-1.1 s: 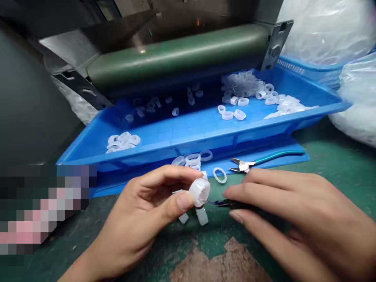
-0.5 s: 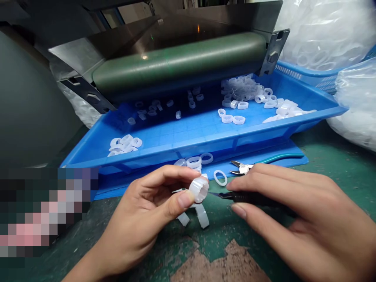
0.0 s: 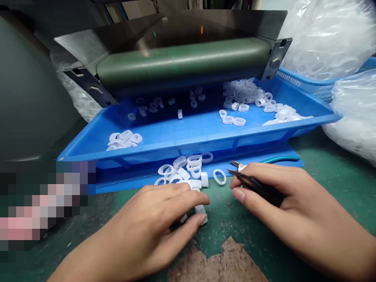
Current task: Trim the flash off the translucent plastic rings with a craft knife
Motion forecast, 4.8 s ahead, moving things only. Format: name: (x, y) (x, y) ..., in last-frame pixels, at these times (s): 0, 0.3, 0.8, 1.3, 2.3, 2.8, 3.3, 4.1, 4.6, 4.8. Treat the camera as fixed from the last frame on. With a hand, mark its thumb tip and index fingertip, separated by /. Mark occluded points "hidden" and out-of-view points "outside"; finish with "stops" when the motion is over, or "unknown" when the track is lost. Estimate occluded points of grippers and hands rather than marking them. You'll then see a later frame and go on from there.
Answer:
black craft knife: (254, 185) (252, 184) (258, 208) (262, 188) (232, 213) (232, 213) (232, 217) (234, 219) (231, 218) (231, 222)
translucent plastic ring: hidden hidden hidden (179, 214) (162, 212) (166, 212) (166, 214) (162, 215) (165, 217) (165, 220)
translucent plastic ring: (201, 214) (199, 218) (216, 220) (219, 209) (201, 209) (205, 210) (206, 213) (204, 215) (206, 217) (207, 221)
left hand: (196, 210)/(210, 211) (203, 220)/(205, 220) (223, 236)/(225, 237) (226, 231)/(227, 190) (210, 228)/(207, 198) (212, 230)/(214, 200) (215, 228)/(217, 203) (215, 236)/(218, 205) (220, 251)/(219, 213) (217, 249)/(225, 216)
right hand: (240, 187)/(234, 206) (233, 184)/(252, 210) (218, 227)/(214, 222) (204, 232)/(223, 215) (234, 211)/(228, 227) (232, 209)/(227, 226) (230, 211)/(227, 227) (231, 216)/(237, 249) (230, 214)/(224, 236) (230, 219)/(235, 256)

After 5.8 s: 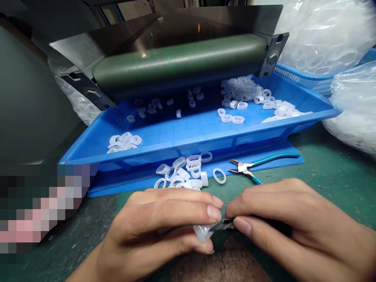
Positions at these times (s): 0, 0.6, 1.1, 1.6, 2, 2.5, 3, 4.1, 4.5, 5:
black craft knife: (230, 224) (262, 220) (257, 248) (257, 247) (258, 209) (240, 218) (236, 221) (241, 233) (259, 224) (257, 236)
translucent plastic ring: (161, 223) (160, 221) (168, 224) (169, 225) (165, 220) (169, 219) (171, 221) (169, 225) (168, 222) (173, 230)
translucent plastic ring: (206, 230) (202, 224) (210, 231) (211, 233) (207, 220) (209, 218) (211, 222) (211, 225) (208, 229) (214, 239)
left hand: (216, 250)/(241, 229) (217, 247)/(217, 211) outside/(221, 228) outside/(223, 230) (223, 241)/(218, 216) (221, 240)/(220, 216) (222, 237)/(227, 217) (223, 243)/(226, 222) (231, 272)/(214, 221) outside/(230, 236)
right hand: (191, 211)/(191, 201) (226, 247)/(217, 243) (221, 243)/(233, 276) (228, 242)/(230, 269) (231, 227)/(233, 237) (225, 223)/(237, 250) (215, 234)/(218, 234) (196, 249)/(192, 228) (211, 251)/(192, 241) (230, 236)/(225, 265)

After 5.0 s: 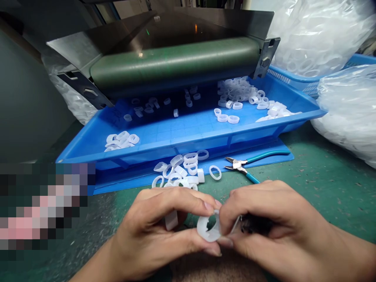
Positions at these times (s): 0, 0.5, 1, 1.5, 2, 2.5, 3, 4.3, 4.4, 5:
black craft knife: (248, 223) (244, 226) (241, 207) (235, 216) (237, 226) (236, 221) (249, 204) (232, 204) (230, 209) (223, 214)
translucent plastic ring: (171, 220) (170, 222) (166, 216) (170, 221) (170, 226) (168, 221) (173, 211) (171, 208) (172, 207) (182, 205)
translucent plastic ring: (209, 227) (208, 225) (205, 214) (208, 219) (210, 227) (208, 223) (208, 210) (203, 204) (204, 203) (210, 205)
left hand: (228, 265)/(223, 222) (228, 257)/(224, 224) (210, 228)/(219, 209) (213, 233)/(221, 215) (219, 245)/(236, 221) (214, 239)/(226, 218) (223, 231)/(220, 202) (214, 212)/(222, 186) (211, 210)/(223, 183) (209, 214)/(218, 187)
right hand: (224, 225)/(219, 249) (224, 228)/(213, 256) (228, 217)/(238, 237) (225, 224)/(222, 242) (238, 232)/(234, 259) (229, 228)/(231, 254) (219, 224)/(228, 229) (218, 206)/(219, 219) (228, 209)/(236, 240) (230, 221)/(236, 253)

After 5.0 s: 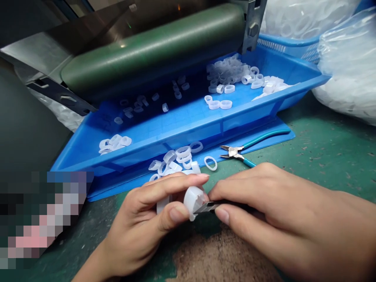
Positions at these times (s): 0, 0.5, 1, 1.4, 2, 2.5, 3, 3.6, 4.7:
black craft knife: (217, 206) (219, 216) (226, 173) (223, 169) (238, 173) (236, 172) (225, 190) (224, 193) (226, 198)
translucent plastic ring: (163, 205) (173, 204) hidden hidden hidden hidden hidden hidden hidden
translucent plastic ring: (196, 201) (199, 210) (126, 174) hidden hidden hidden hidden hidden hidden
translucent plastic ring: hidden hidden (183, 186) (184, 187) (204, 189) (199, 198) (194, 194) (197, 198) (196, 202)
left hand: (196, 211)/(204, 181) (198, 215)/(204, 189) (136, 146)/(135, 168) (185, 197)/(195, 188) (195, 184)/(200, 174) (208, 203)/(205, 189) (195, 202)/(199, 189) (187, 200)/(201, 193) (186, 210)/(206, 195)
right hand: (224, 213)/(233, 244) (223, 220)/(219, 245) (219, 176)/(230, 216) (217, 172)/(224, 201) (194, 206)/(222, 206) (190, 205)/(226, 209) (219, 190)/(241, 213) (222, 193)/(246, 219) (220, 201)/(249, 229)

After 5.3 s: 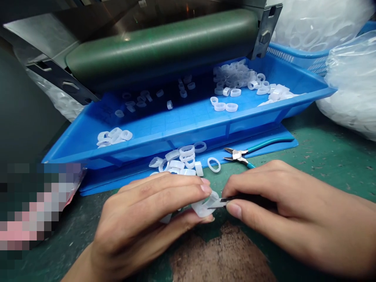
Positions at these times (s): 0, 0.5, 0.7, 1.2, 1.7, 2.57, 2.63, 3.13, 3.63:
black craft knife: (230, 201) (231, 206) (230, 210) (229, 208) (231, 209) (230, 212) (230, 213) (229, 210) (230, 215)
translucent plastic ring: (205, 208) (206, 212) (207, 213) (205, 210) (206, 212) (206, 213) (206, 215) (205, 213) (206, 217)
right hand: (231, 202)/(257, 234) (223, 207)/(253, 238) (223, 214)/(260, 246) (221, 208)/(249, 242) (222, 209)/(253, 242) (223, 215)/(259, 243) (223, 213)/(260, 243) (221, 215)/(246, 246) (224, 215)/(265, 248)

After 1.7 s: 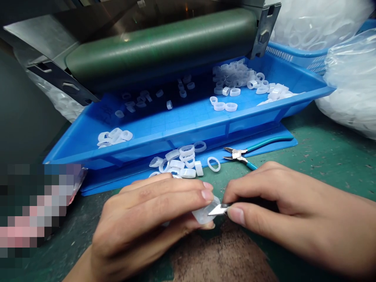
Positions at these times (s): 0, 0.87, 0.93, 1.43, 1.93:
left hand: (198, 216)/(215, 204) (200, 219)/(215, 206) (200, 220)/(217, 208) (206, 218)/(214, 207) (202, 215)/(215, 206)
right hand: (221, 208)/(252, 240) (223, 213)/(258, 241) (222, 212)/(259, 240) (220, 213)/(245, 244) (224, 214)/(264, 246)

